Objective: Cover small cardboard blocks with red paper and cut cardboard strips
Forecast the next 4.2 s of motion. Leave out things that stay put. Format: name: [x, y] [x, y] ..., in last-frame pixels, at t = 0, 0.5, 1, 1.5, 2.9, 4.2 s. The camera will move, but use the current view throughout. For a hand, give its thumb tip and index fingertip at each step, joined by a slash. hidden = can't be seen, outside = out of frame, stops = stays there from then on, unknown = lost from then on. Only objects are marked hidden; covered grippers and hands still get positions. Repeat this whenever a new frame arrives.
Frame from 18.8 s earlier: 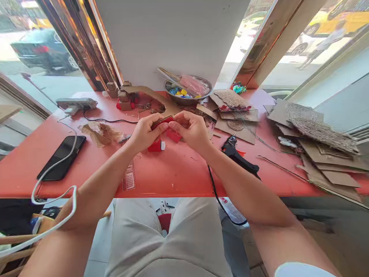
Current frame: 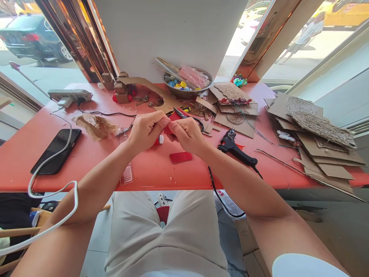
red-faced cardboard strip (first of two): [169, 129] [176, 147] [177, 140] stops
red-faced cardboard strip (second of two): [180, 157] [176, 158] [178, 118] [172, 114] [168, 117] [167, 117]
left hand: [173, 116]/[159, 131] [165, 116]/[158, 125] [173, 134]/[173, 132] [179, 129]/[167, 117] [170, 111]/[163, 114] [166, 117]/[160, 114]
right hand: [164, 115]/[174, 139] [177, 160]/[179, 155] [177, 121]/[181, 118] [160, 115]/[176, 118] [163, 110]/[175, 114] [167, 117]/[170, 114]

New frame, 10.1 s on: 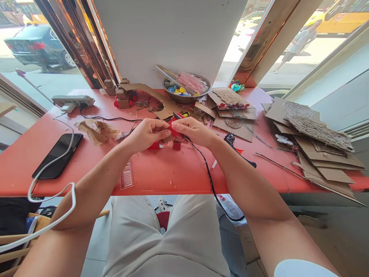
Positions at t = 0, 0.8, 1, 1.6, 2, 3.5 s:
left hand: [181, 135]/[168, 140] [186, 136]/[169, 136] [181, 140]/[168, 140] [176, 140]/[168, 142] [180, 141]/[166, 140] [173, 131]/[164, 119]
right hand: [168, 124]/[179, 137] [171, 124]/[181, 138] [172, 133]/[182, 143] [167, 139]/[179, 148] [172, 135]/[186, 138] [168, 122]/[176, 136]

